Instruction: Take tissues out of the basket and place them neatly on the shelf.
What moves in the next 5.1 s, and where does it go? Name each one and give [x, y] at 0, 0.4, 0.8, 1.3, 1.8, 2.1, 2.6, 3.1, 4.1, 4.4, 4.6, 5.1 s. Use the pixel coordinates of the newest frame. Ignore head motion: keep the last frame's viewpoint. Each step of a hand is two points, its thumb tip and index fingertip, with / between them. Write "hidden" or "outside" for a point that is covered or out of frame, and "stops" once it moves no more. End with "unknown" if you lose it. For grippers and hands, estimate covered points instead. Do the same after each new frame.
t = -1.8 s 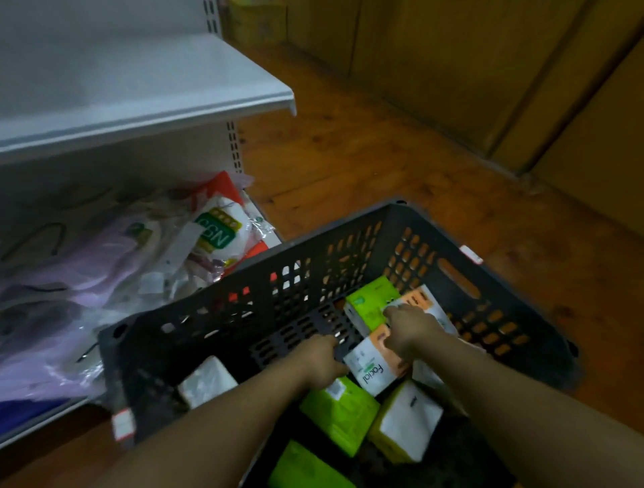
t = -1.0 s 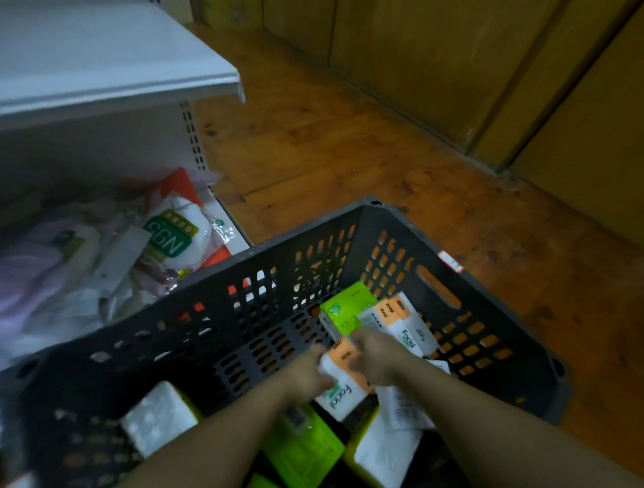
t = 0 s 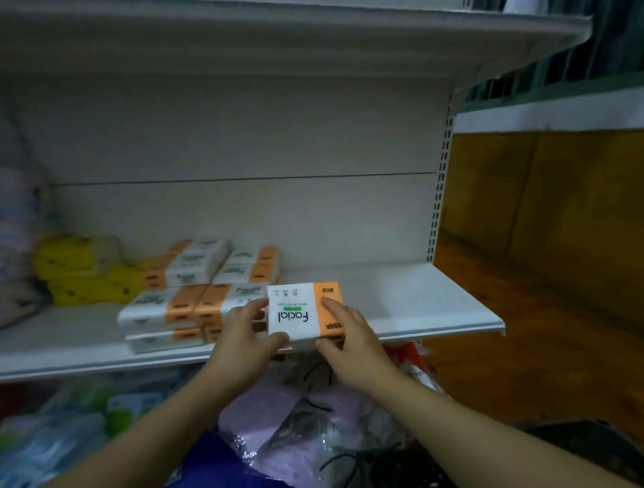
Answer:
white and orange Facial tissue pack: [305, 311] [237, 285] [240, 274] [209, 279] [165, 288] stops
white and orange Facial tissue pack: outside outside outside outside outside outside outside outside [437, 343] [318, 316] [304, 319] [306, 305]
left hand: [285, 334]/[280, 298] [210, 293]/[207, 291] [220, 282]/[222, 280] [182, 293]/[180, 284] [153, 301]/[146, 271] [303, 343]/[305, 299] outside/[481, 481] outside [403, 369]/[407, 357] [293, 337]/[298, 326] [287, 341]/[287, 317] [320, 331]/[318, 317]
right hand: [317, 336]/[320, 293] [254, 293]/[253, 270] [259, 282]/[262, 275] [226, 284]/[227, 286] [189, 293]/[187, 272] [327, 336]/[324, 303] outside outside [449, 379]/[457, 362] [346, 339]/[344, 330] [332, 330]/[331, 325] [333, 309]/[332, 304]

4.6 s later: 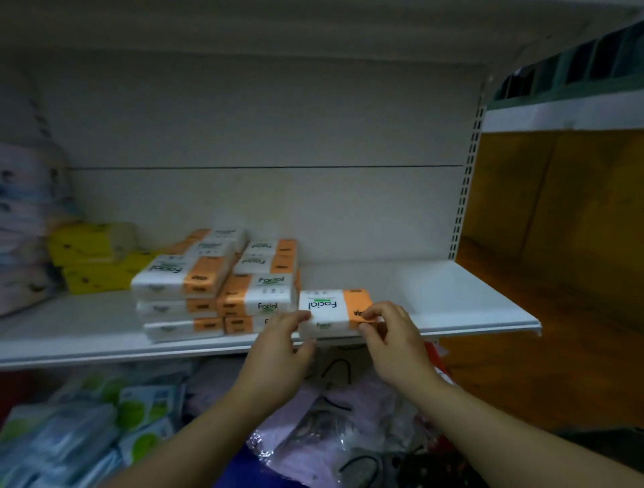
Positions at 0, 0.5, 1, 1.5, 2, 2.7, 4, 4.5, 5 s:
white and orange Facial tissue pack: [335, 310] [330, 297] [333, 293] [337, 288] [320, 267] stops
green smiley tissue pack: outside outside outside outside outside outside outside [579, 423] [436, 290]
left hand: [314, 333]/[313, 308] [345, 324]/[341, 311] [355, 324]/[357, 306] [347, 314]/[343, 296] [331, 292]/[320, 272] [448, 378]/[447, 340] outside [561, 439]/[549, 411] [417, 300]/[400, 278]
right hand: [360, 323]/[360, 318] [357, 302]/[355, 298] [355, 305]/[351, 292] [360, 296]/[358, 292] [341, 289]/[338, 267] [450, 371]/[441, 340] outside [592, 413]/[609, 415] [444, 315]/[467, 281]

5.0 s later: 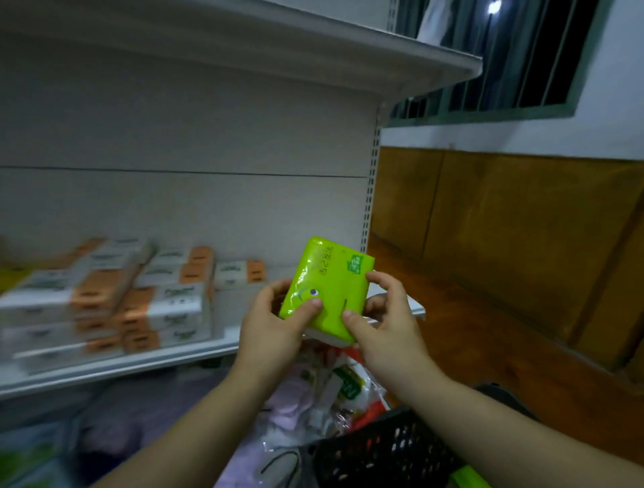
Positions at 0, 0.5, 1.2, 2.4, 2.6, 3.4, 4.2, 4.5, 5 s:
green smiley tissue pack: [328, 289] [324, 257] [542, 129] outside outside hidden hidden outside outside
left hand: [318, 298]/[303, 281] [306, 264]/[265, 233] [492, 158]/[485, 131] outside outside unknown
right hand: [339, 310]/[355, 280] [335, 258]/[335, 231] [553, 157]/[554, 132] outside unknown

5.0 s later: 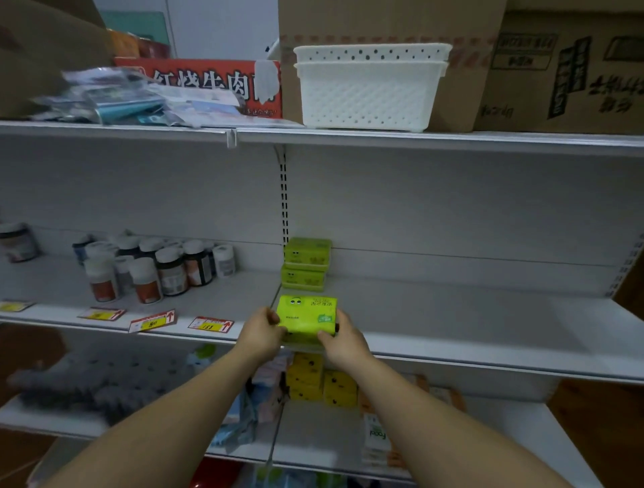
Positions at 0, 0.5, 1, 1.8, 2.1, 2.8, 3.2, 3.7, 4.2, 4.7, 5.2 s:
green smiley tissue pack: [307, 317] [298, 296] stops
left hand: [284, 328]/[278, 324] [283, 321]/[278, 295] [298, 314]/[295, 275] outside outside outside outside outside outside outside outside
right hand: [320, 329]/[330, 305] [312, 311]/[317, 301] [326, 310]/[343, 288] outside outside outside outside outside outside outside outside

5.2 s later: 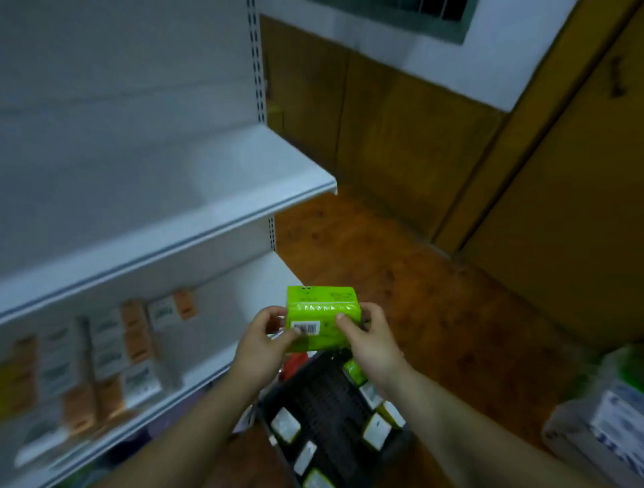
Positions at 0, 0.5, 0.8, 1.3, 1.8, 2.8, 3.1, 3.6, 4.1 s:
green smiley tissue pack: [322, 317] [166, 217] hidden hidden hidden outside outside outside hidden
left hand: [304, 330]/[295, 318] [69, 280]/outside unknown
right hand: [336, 315]/[346, 306] [231, 256]/[250, 136] unknown

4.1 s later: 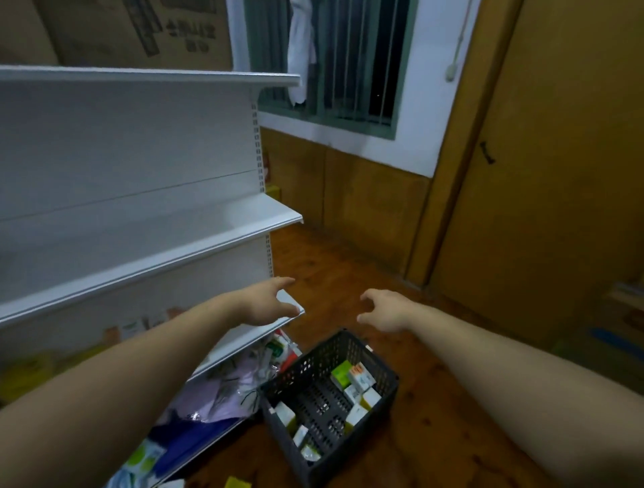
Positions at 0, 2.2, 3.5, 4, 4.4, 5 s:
green smiley tissue pack: [342, 374] [340, 374] [291, 233] [184, 206] outside outside
left hand: [300, 306]/[294, 276] [338, 378]/[334, 377] [277, 250]/[270, 236] [155, 219]/[147, 210] outside outside
right hand: [355, 315]/[361, 294] [343, 374]/[344, 373] [309, 236]/[304, 220] [204, 229]/[195, 191] [22, 266]/[17, 229] outside

